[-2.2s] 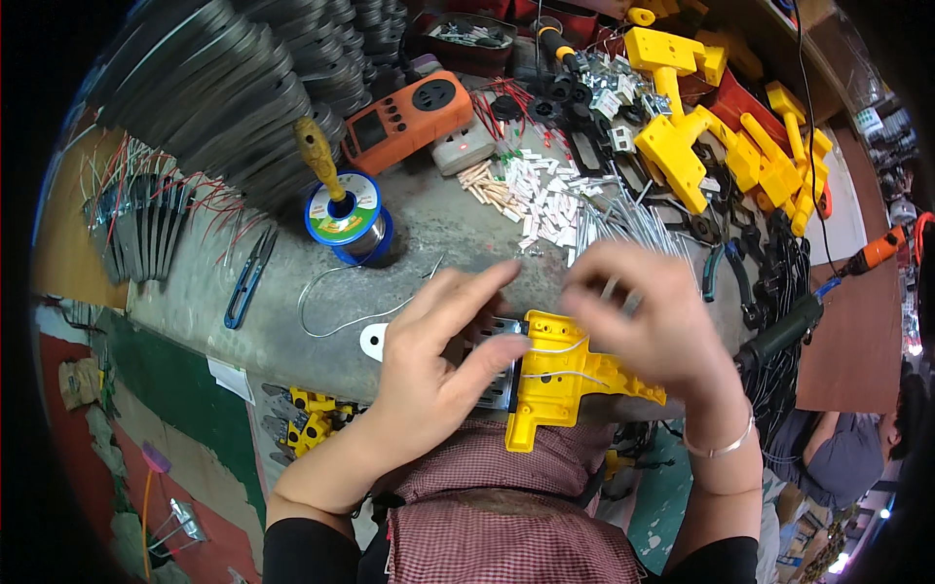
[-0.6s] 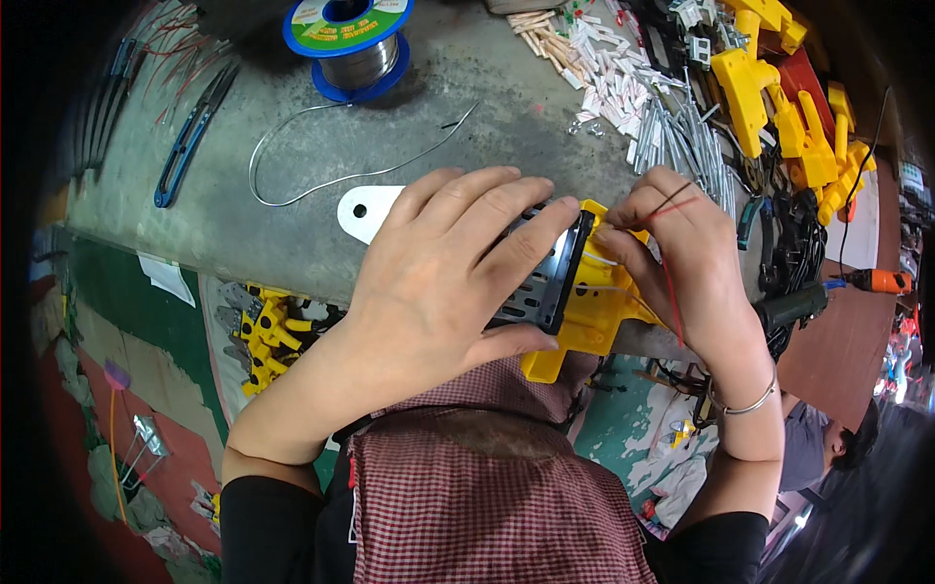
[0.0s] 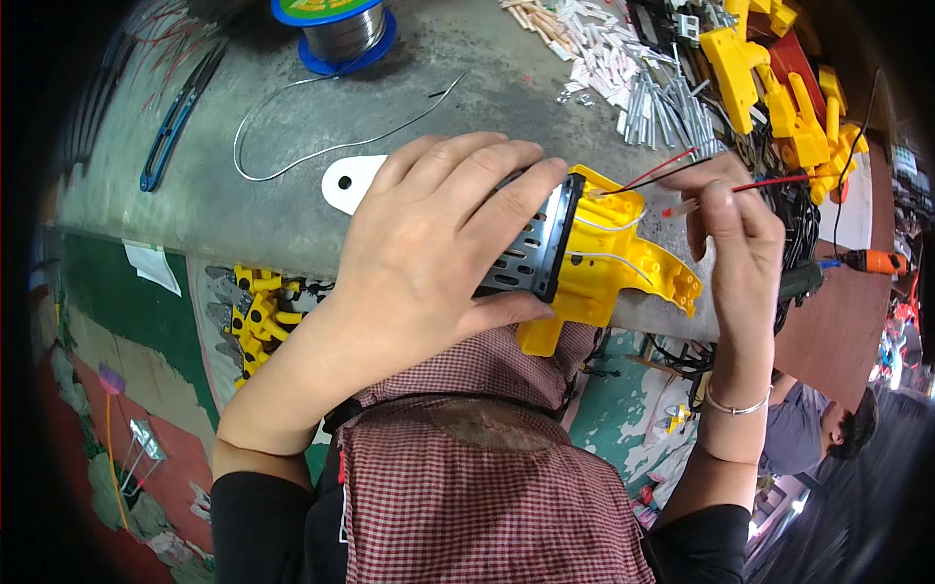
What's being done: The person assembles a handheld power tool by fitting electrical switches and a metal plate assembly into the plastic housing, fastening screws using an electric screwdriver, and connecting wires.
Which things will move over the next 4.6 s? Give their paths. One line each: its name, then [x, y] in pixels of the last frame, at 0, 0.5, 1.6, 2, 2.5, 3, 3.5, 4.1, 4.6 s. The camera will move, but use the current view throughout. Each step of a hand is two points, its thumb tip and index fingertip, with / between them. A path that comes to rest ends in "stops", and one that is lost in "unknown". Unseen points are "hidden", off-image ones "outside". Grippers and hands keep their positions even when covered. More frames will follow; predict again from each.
yellow plastic housing with metal plate assembly: [590, 260] [585, 254] [633, 275] [655, 295] [657, 302] [633, 282] [595, 261] [591, 257] [624, 281]
indicator light with red and black wires: [646, 177] [649, 180] [596, 287] [520, 339] [518, 349] [562, 154] [606, 142] [582, 154] hidden
red indicator light with red and black wires: [748, 187] [683, 232] [620, 297] [588, 381] [544, 335] [578, 164] [621, 147] [618, 154] [660, 219]
left hand: [516, 314]/[561, 169] [508, 312]/[555, 174] [573, 323]/[655, 183] [600, 310]/[661, 251] [613, 322]/[665, 244] [634, 232]/[621, 177] [590, 159]/[605, 132] [570, 141]/[597, 79] [653, 226]/[673, 201]
right hand: [691, 189]/[671, 187] [634, 218]/[645, 206] [681, 332]/[709, 303] [678, 354]/[714, 341] [662, 369]/[707, 315] [647, 278]/[692, 234] [634, 200]/[643, 187] [608, 192]/[616, 176] [675, 228]/[677, 220]

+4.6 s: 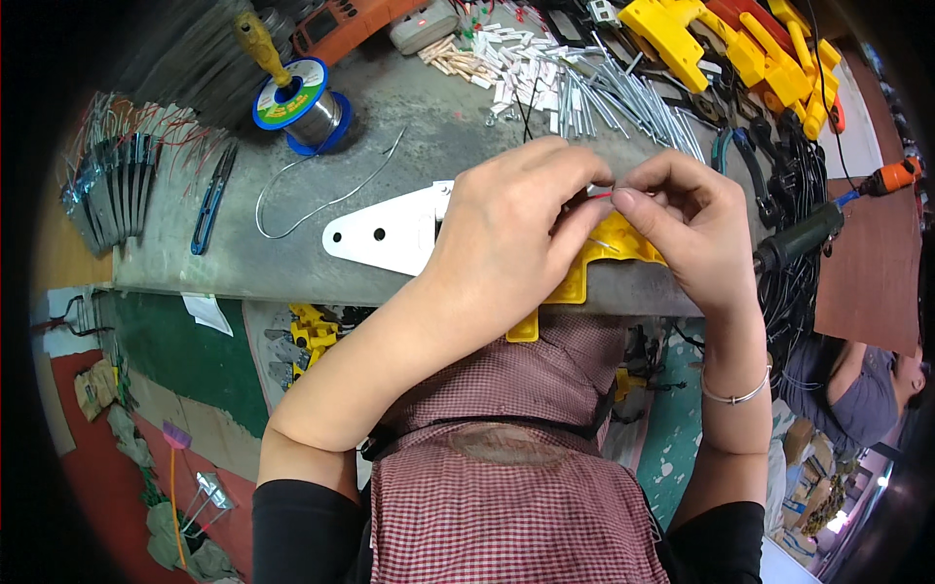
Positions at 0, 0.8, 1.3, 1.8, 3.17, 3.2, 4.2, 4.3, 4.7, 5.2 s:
red indicator light with red and black wires: [600, 194] [570, 184] hidden hidden hidden hidden [589, 193] stops
left hand: [591, 201]/[601, 172] [544, 191]/[541, 179] [567, 198]/[567, 184] [572, 210]/[573, 190] [582, 199]/[591, 187] [581, 201]/[590, 188] [503, 143]/[474, 131] [489, 153]/[459, 143] [564, 229]/[594, 216] [570, 235]/[599, 224]
right hand: [621, 198]/[626, 191] [581, 220]/[580, 203] [624, 223]/[622, 204] [624, 209]/[635, 201] [630, 217]/[625, 221] [625, 215]/[628, 202] [608, 289]/[620, 288] [614, 275]/[624, 273] [624, 266]/[628, 252] [624, 244]/[625, 250]

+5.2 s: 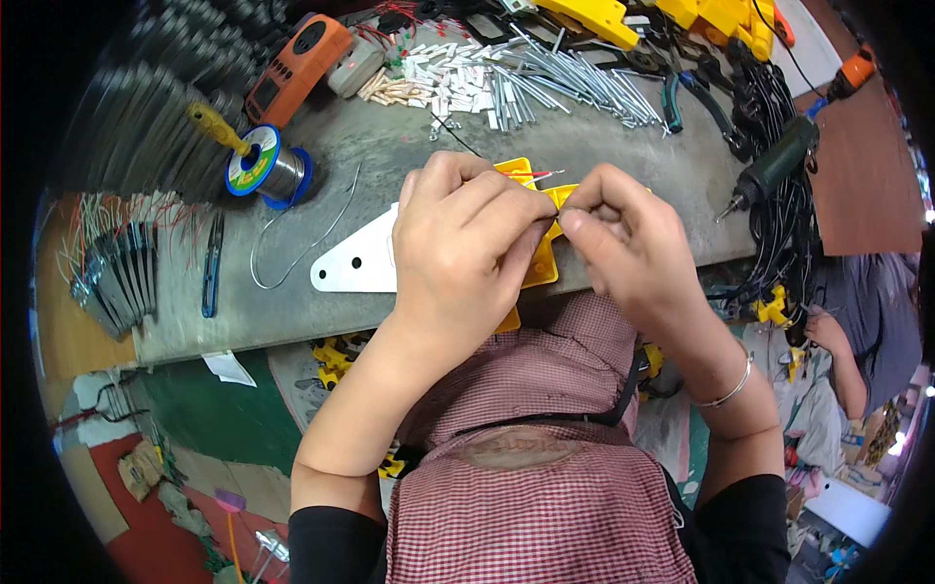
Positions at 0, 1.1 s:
right hand: [573, 213]/[578, 220] [568, 214]/[560, 254]

